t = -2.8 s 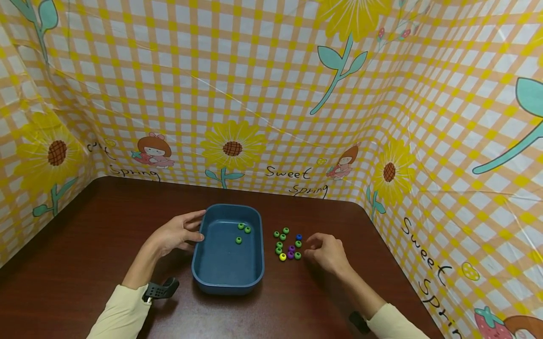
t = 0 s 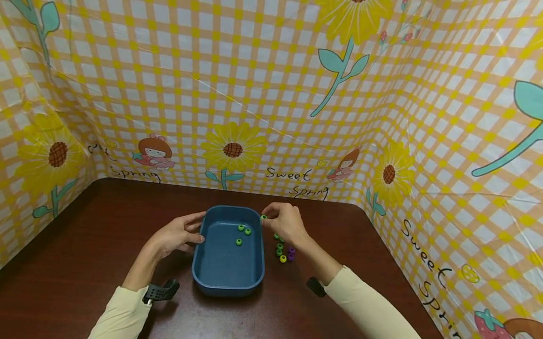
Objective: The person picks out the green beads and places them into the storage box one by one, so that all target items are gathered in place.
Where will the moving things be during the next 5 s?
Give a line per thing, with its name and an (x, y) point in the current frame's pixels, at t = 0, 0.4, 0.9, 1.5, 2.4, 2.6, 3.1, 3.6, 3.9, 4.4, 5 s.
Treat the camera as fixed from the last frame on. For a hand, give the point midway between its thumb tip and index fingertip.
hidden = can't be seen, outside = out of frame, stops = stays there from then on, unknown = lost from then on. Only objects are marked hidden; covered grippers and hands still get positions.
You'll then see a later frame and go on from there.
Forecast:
green bead: (263, 218) (253, 215) (244, 216) (242, 220) (241, 222) (241, 222) (242, 223) (244, 237) stops
right hand: (276, 217) (266, 214) (257, 214) (256, 218) (256, 221) (256, 221) (256, 221) (256, 221) (256, 221) (257, 220) (273, 220)

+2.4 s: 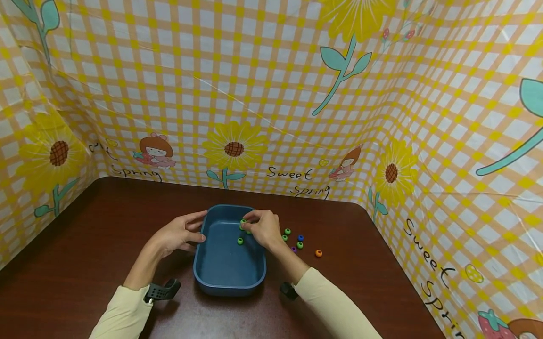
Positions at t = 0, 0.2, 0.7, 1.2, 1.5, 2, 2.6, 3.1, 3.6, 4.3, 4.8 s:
green bead: (243, 221) (243, 221) (243, 222) (246, 237) stops
right hand: (257, 220) (257, 221) (257, 221) (258, 220) (258, 220) (258, 219) (275, 220) (293, 225) (308, 233) (316, 240) (315, 241)

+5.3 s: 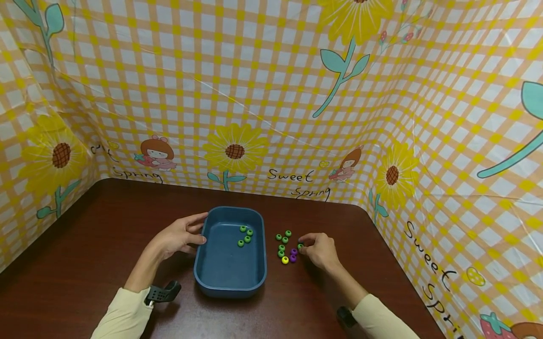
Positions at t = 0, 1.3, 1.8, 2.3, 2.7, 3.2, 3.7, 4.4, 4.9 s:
green bead: (300, 246) (301, 243) (292, 233) (281, 226) (270, 221) (256, 219) (247, 219) (244, 220) (243, 223)
right hand: (314, 244) (313, 241) (304, 232) (294, 225) (283, 220) (270, 217) (261, 218) (258, 220) (257, 222)

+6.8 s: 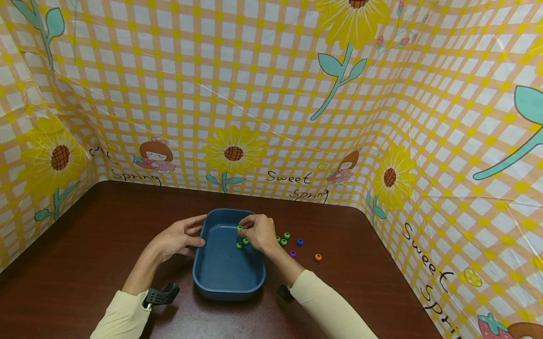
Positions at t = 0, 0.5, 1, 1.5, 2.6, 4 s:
right hand: (254, 226) (254, 226) (254, 226) (255, 226) (283, 220) (294, 248)

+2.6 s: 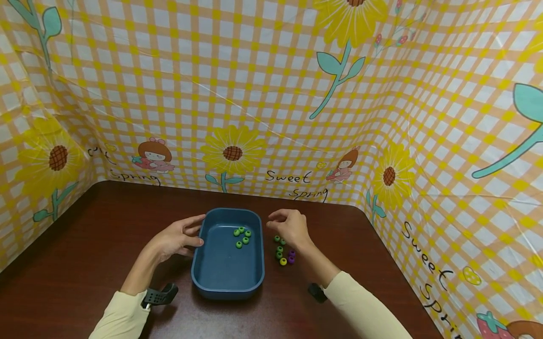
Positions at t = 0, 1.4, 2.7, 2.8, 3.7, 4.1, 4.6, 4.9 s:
green bead: (279, 255) (279, 255) (278, 255) (279, 254) (276, 241) (274, 229) (264, 222) (257, 221)
right hand: (282, 219) (293, 248) (291, 255) (290, 255) (288, 239) (285, 228) (276, 221) (270, 220)

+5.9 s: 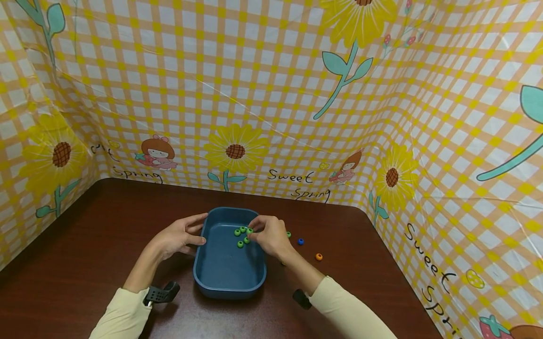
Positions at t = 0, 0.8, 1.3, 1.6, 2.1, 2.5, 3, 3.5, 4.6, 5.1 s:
green bead: (249, 232) (249, 235) (249, 236) (250, 235) (247, 250) stops
right hand: (264, 230) (263, 235) (262, 235) (262, 235) (263, 235) (263, 235) (263, 235) (263, 233) (290, 234) (296, 242)

